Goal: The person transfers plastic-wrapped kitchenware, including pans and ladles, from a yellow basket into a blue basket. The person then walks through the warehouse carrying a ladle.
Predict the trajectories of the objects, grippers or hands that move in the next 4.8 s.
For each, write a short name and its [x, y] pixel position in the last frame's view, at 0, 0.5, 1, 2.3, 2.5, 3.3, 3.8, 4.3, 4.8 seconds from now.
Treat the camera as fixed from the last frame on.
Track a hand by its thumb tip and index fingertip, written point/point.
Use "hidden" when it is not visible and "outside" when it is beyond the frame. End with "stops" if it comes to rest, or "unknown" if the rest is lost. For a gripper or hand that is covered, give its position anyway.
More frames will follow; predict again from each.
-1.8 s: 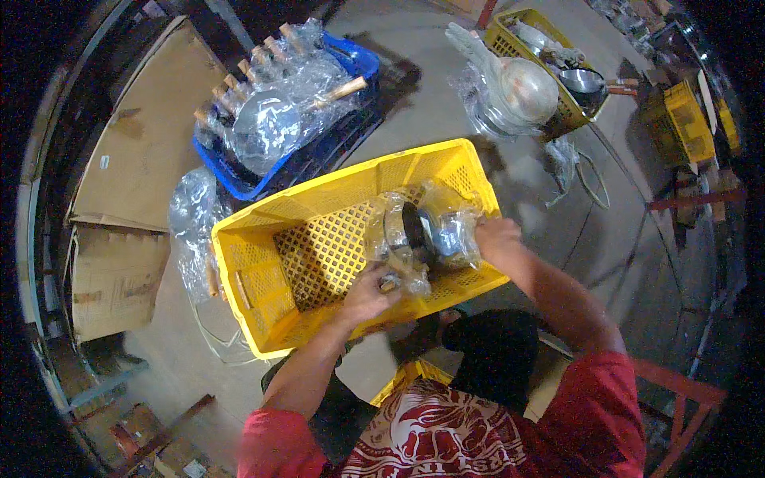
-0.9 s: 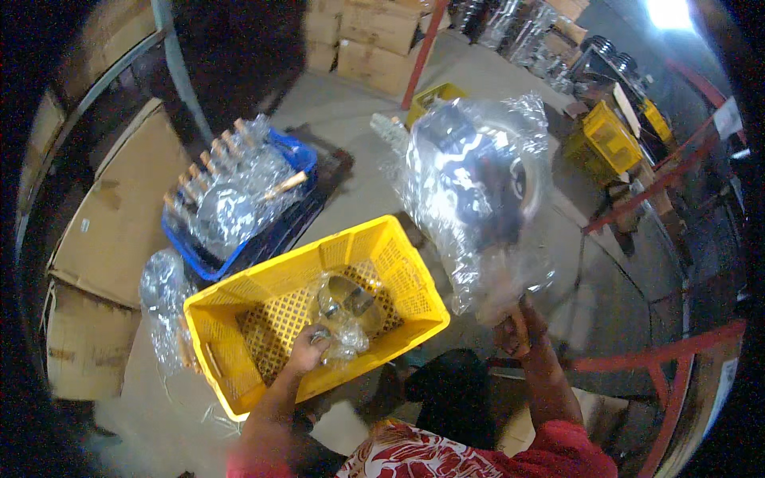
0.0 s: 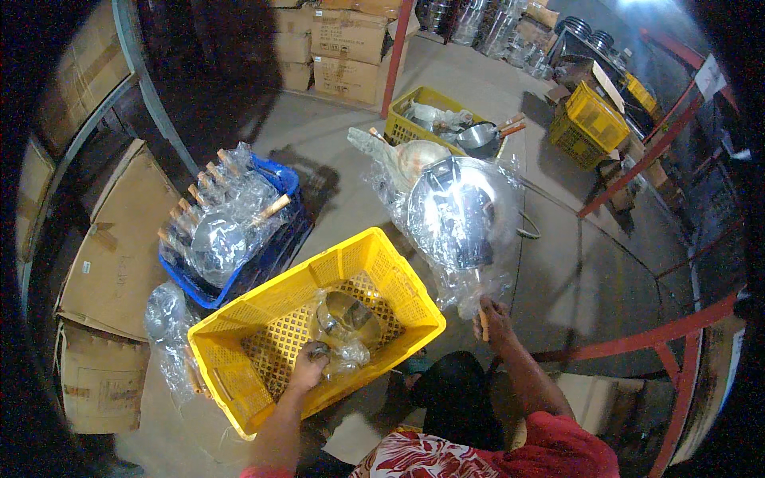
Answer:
plastic-wrapped steel saucepan with wooden handle: [461, 220] [455, 216] [459, 224] [485, 224] [482, 224] [485, 217] [478, 214] [403, 267] [367, 312]
pair of nested plastic-wrapped saucepans: [347, 323] [347, 324] [348, 330] [353, 272] [352, 272] [356, 274] [364, 295] [339, 322] [324, 326]
left hand: [327, 360]/[327, 350] [327, 360]/[325, 345] [337, 377]/[337, 381] [345, 382]/[334, 358] [346, 381]/[336, 361] [336, 380]/[330, 356] [332, 386]/[330, 368] [318, 398]/[309, 386] [322, 381]/[327, 374]
right hand: [482, 297]/[478, 311] [479, 297]/[475, 312] [486, 302]/[485, 315] [498, 307]/[489, 319] [497, 307]/[488, 319] [499, 306]/[491, 315] [500, 305]/[496, 306] [494, 288]/[497, 274] [405, 291]/[404, 284]

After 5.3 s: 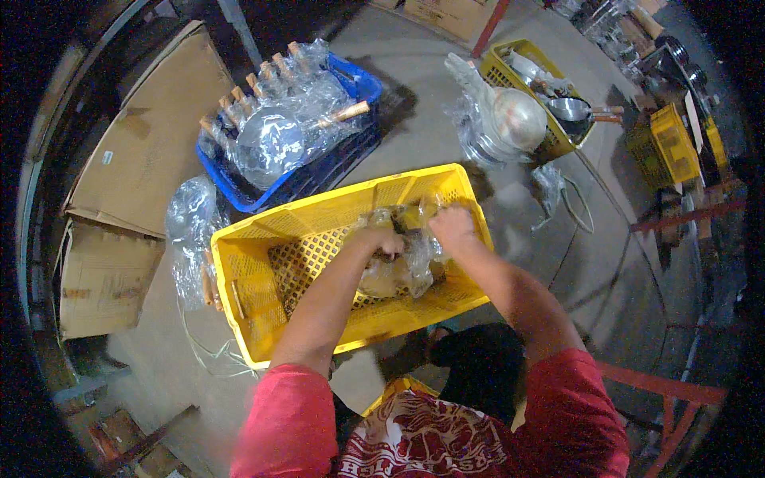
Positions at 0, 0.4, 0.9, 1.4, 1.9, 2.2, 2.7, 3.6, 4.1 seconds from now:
plastic-wrapped steel saucepan with wooden handle: [423, 245] [424, 231] [428, 223] [450, 221] [447, 225] [447, 219] [443, 229] stops
pair of nested plastic-wrapped saucepans: [382, 263] [383, 244] [392, 243] [419, 235] [419, 231] [420, 226] [424, 233] [415, 237] [415, 237]
left hand: [399, 254]/[389, 255] [362, 229]/[341, 210] [380, 255]/[370, 245] [410, 246]/[386, 222] [418, 231]/[388, 210] [416, 224]/[382, 213] [418, 236]/[398, 215] [354, 126]/[340, 99] [348, 121]/[346, 108]
right hand: [442, 228]/[443, 228] [438, 196]/[433, 190] [449, 189]/[468, 163] [455, 179]/[465, 166] [444, 186]/[464, 167] [436, 184]/[460, 167] [411, 187]/[433, 166] [423, 186]/[437, 169] [426, 185]/[440, 170]

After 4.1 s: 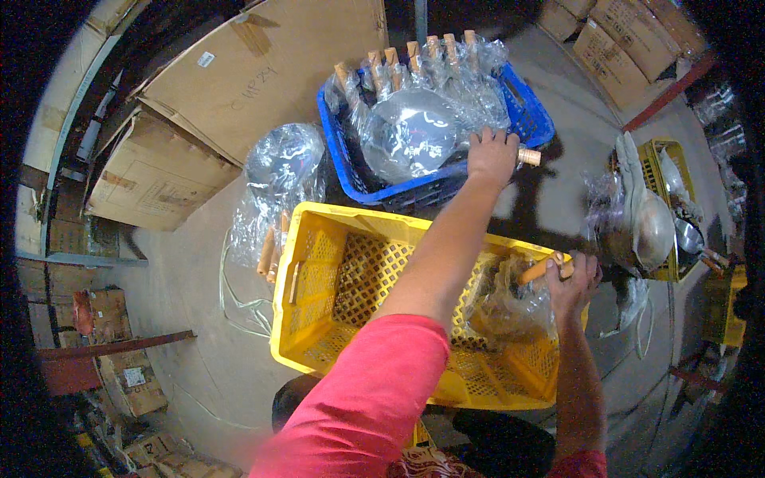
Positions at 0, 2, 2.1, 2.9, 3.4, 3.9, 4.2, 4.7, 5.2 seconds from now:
plastic-wrapped steel saucepan with wooden handle: [412, 135] [470, 284] [478, 287] [486, 292] [485, 288] [483, 302] stops
plastic-wrapped steel saucepan with wooden handle: [287, 164] [287, 164] [287, 164] [287, 164] [287, 164] [287, 164] [287, 164] [297, 167] [229, 140]
left hand: [507, 151]/[509, 135] [477, 292]/[474, 257] [481, 295]/[474, 260] [486, 311]/[484, 273] [491, 299]/[493, 268] [460, 310]/[465, 284] [297, 216]/[286, 209] [308, 216]/[298, 215] [219, 227]/[214, 223]
right hand: [552, 263]/[574, 256] [542, 259]/[569, 252] [543, 259]/[569, 252] [567, 279]/[589, 263] [532, 266]/[566, 236] [522, 260]/[539, 240] [526, 255]/[542, 237] [531, 256]/[546, 235] [524, 257]/[542, 237]

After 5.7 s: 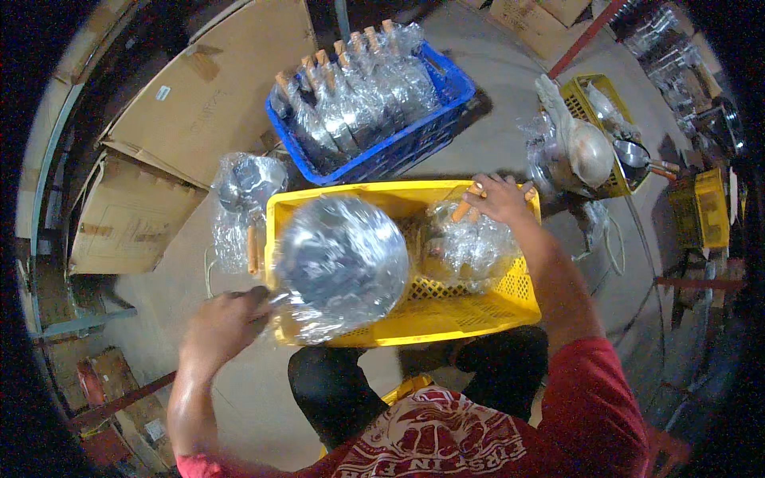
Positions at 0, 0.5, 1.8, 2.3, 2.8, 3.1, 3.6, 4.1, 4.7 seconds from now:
plastic-wrapped steel saucepan with wooden handle: [341, 263] [403, 248] [402, 252] [400, 253] [401, 251] [402, 250] [401, 249] [403, 248] [397, 256]
left hand: [265, 316]/[262, 297] [382, 258]/[379, 253] [421, 259]/[421, 258] [426, 266]/[425, 262] [421, 262]/[420, 258] [421, 263]/[421, 257] [421, 262]/[421, 257] [423, 263]/[423, 258] [433, 261]/[432, 257]

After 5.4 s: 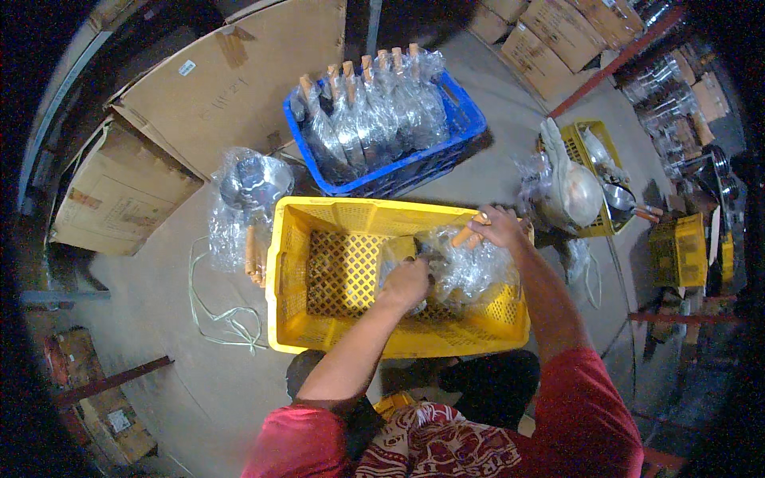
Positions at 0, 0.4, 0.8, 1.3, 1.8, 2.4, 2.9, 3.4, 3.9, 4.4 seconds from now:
left hand: [419, 275]/[418, 272] [419, 274]/[419, 268] [410, 256]/[395, 218] [403, 255]/[373, 206] [407, 257]/[387, 205] [409, 258]/[398, 206] [409, 259]/[402, 208] [414, 262]/[412, 213] [416, 263]/[415, 212] [419, 268]/[421, 214]

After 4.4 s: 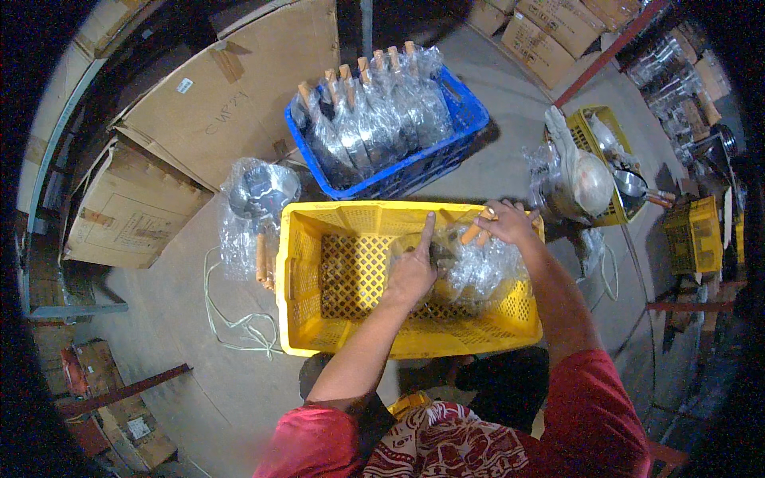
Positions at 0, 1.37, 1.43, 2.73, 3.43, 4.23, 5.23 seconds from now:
plastic-wrapped steel saucepan with wooden handle: [416, 263] [419, 257] [420, 258] [429, 271] stops
plastic-wrapped steel saucepan with wooden handle: [262, 192] [262, 192] [262, 192] [262, 192] [258, 190] [354, 286] [401, 261]
left hand: [428, 267]/[427, 214] [419, 276]/[422, 257] [419, 276]/[423, 256] [417, 260]/[406, 254] [267, 250]/[259, 257] [287, 332]/[276, 319] [410, 235]/[397, 226]

